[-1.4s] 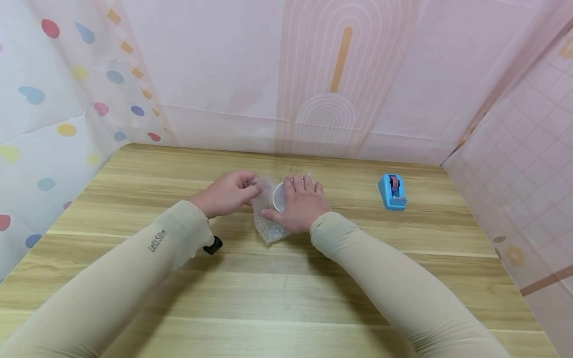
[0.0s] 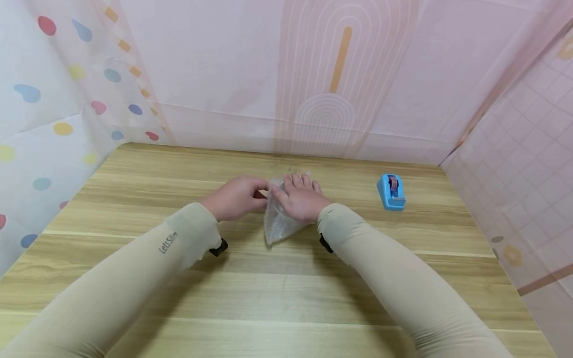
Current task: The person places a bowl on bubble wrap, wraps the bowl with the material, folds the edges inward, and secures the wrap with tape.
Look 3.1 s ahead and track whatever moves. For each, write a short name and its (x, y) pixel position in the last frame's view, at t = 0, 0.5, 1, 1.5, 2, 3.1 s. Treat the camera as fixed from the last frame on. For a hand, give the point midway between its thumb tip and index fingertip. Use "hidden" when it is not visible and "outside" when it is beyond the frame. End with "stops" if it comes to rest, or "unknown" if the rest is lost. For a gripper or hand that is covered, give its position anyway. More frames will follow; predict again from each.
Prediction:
clear bubble wrap sheet: (280, 219) (282, 222) (290, 218) (298, 211) (300, 209) (300, 206)
left hand: (262, 198) (272, 199) (280, 194) (282, 190) (288, 191) (291, 196)
right hand: (266, 181) (268, 178) (274, 173) (286, 168) (288, 171) (294, 189)

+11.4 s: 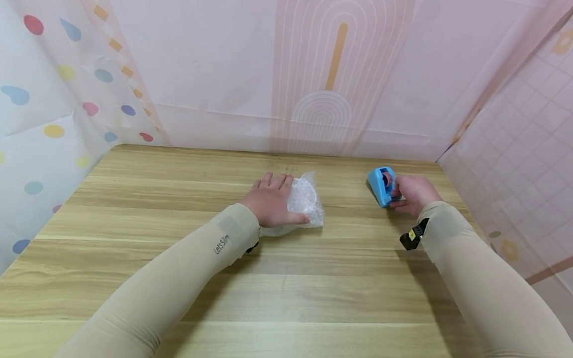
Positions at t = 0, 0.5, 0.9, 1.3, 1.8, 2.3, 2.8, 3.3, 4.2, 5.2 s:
blue tape dispenser: (382, 187) (384, 187) (384, 187) (385, 187) (383, 187) (385, 187) (387, 187) (389, 191) (389, 194) (388, 203)
right hand: (380, 190) (381, 189) (380, 189) (381, 188) (380, 183) (377, 184) (381, 182) (382, 181) (386, 170) (385, 199)

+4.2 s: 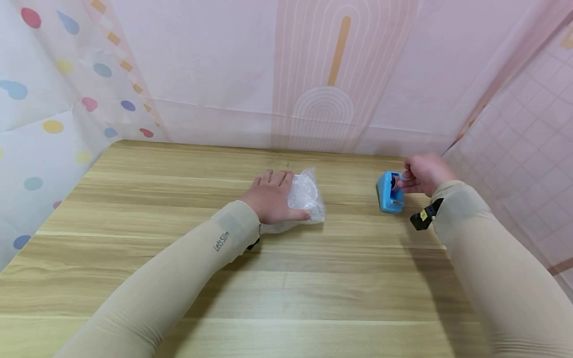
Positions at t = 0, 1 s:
right hand: (388, 167) (387, 197)

